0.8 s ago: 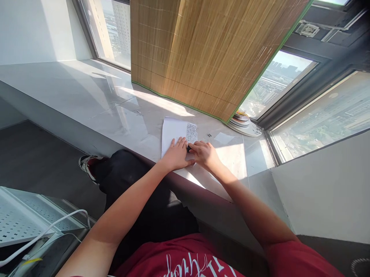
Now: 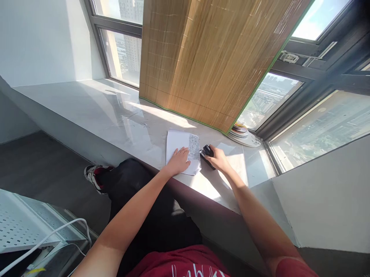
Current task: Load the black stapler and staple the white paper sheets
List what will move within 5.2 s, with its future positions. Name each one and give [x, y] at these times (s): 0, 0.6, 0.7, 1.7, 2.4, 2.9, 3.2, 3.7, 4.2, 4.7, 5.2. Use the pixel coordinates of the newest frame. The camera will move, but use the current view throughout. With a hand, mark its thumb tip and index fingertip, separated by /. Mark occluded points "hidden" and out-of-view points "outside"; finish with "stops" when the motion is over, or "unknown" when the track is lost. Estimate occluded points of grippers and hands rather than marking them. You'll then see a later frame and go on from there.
black stapler: [207, 152] [178, 141] [183, 147] [186, 152] stops
white paper sheets: [183, 152] [183, 155] [183, 155] [207, 170] [164, 147] [182, 156] [186, 157] stops
left hand: [188, 160]/[190, 152] [168, 146]/[172, 153] [171, 147]/[174, 154] [171, 148]/[174, 154] [140, 142]/[143, 145] [164, 147]/[168, 152] [177, 153]/[180, 149] stops
right hand: [207, 155]/[210, 154] [179, 148]/[178, 143] [184, 154]/[184, 148] [205, 148]/[206, 143] [168, 130]/[174, 124] [188, 139]/[191, 133] [192, 141]/[193, 135] [192, 144]/[189, 138] [195, 149]/[194, 141] [194, 158]/[196, 139] [193, 157]/[198, 140]

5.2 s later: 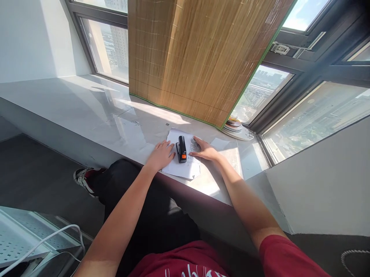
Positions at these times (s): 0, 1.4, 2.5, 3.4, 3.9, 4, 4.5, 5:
left hand: [174, 152]/[174, 145] [174, 153]/[174, 145] [174, 152]/[174, 145] [173, 154]/[173, 140] [175, 154]/[174, 141] [175, 154]/[174, 143] [163, 141]/[166, 136] [149, 145]/[153, 139]
right hand: [189, 154]/[192, 136] [192, 145]/[192, 144] [192, 145]/[192, 144] [188, 146]/[186, 141] [187, 146]/[185, 140] [191, 143]/[191, 139] [192, 141]/[190, 143] [191, 141]/[188, 143]

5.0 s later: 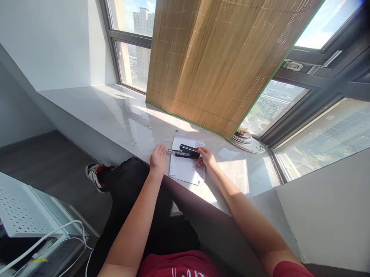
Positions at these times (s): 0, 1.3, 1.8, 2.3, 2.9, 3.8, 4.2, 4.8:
small strip of staples: hidden hidden hidden hidden [184, 157] [218, 145] [220, 146] hidden
left hand: [158, 147]/[162, 142] [166, 149]/[170, 143] [171, 148]/[170, 141] [180, 153]/[176, 147] [186, 159]/[182, 155] [178, 122]/[178, 125] [174, 131]/[179, 129] [174, 137]/[174, 136]
right hand: [198, 148]/[195, 149] [188, 159]/[182, 160] [193, 149]/[194, 146] [192, 150]/[192, 144] [183, 161]/[181, 159] [219, 145]/[219, 146] [218, 148]/[218, 146] [195, 151]/[194, 143]

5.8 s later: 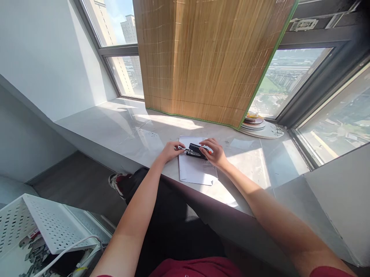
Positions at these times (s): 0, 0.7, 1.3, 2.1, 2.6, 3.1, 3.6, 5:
black stapler: [197, 151] [198, 150] [196, 151] [219, 166] [219, 166] [219, 166] [219, 166] [232, 171]
white paper sheets: [197, 162] [197, 162] [197, 162] [197, 162] [198, 164] [174, 157] [199, 163] [198, 162]
left hand: [184, 151]/[185, 149] [180, 151]/[182, 149] [186, 147]/[183, 145] [175, 137]/[176, 142] [146, 135]/[147, 148] [138, 136]/[141, 149] [165, 135]/[165, 139] [203, 177]/[214, 177]
right hand: [200, 147]/[198, 146] [197, 152]/[195, 146] [194, 152]/[192, 146] [231, 150]/[226, 148] [195, 143]/[202, 136] [175, 138]/[184, 131] [196, 142]/[203, 136] [232, 176]/[230, 168]

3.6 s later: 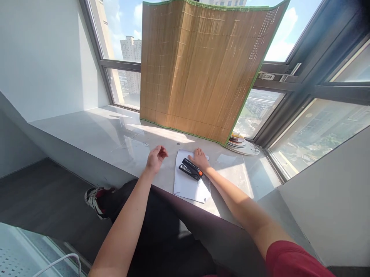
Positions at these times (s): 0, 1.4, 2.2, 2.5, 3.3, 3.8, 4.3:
black stapler: [191, 169] [223, 184] [219, 184] [215, 186] stops
left hand: [163, 146]/[162, 150] [197, 189]/[207, 189] [199, 194]/[213, 196] [199, 196]/[212, 197] stops
right hand: [189, 155]/[195, 150] [223, 189]/[220, 181] [216, 187]/[210, 176] [213, 186]/[205, 178] stops

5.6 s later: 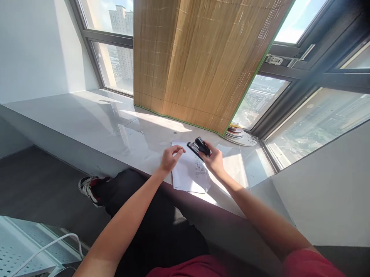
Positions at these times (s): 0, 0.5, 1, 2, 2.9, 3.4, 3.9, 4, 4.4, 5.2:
black stapler: [199, 148] [186, 151] [189, 153] [189, 153] [187, 151] [191, 152] [188, 151] [188, 151] [191, 155] [191, 155]
left hand: [183, 150]/[186, 153] [175, 150]/[173, 147] [171, 147]/[172, 145] [163, 142]/[169, 140] [172, 145]/[175, 141] [168, 139]/[168, 139] [191, 155]/[186, 152] [191, 156]/[186, 152] [175, 137]/[176, 144] [173, 140]/[173, 139]
right hand: [200, 152]/[200, 142] [189, 158]/[185, 147] [199, 148]/[195, 146] [192, 154]/[192, 147] [191, 157]/[184, 157] [192, 155]/[195, 153] [188, 157]/[184, 157] [188, 158]/[184, 159] [208, 144]/[206, 145] [217, 147]/[213, 146]

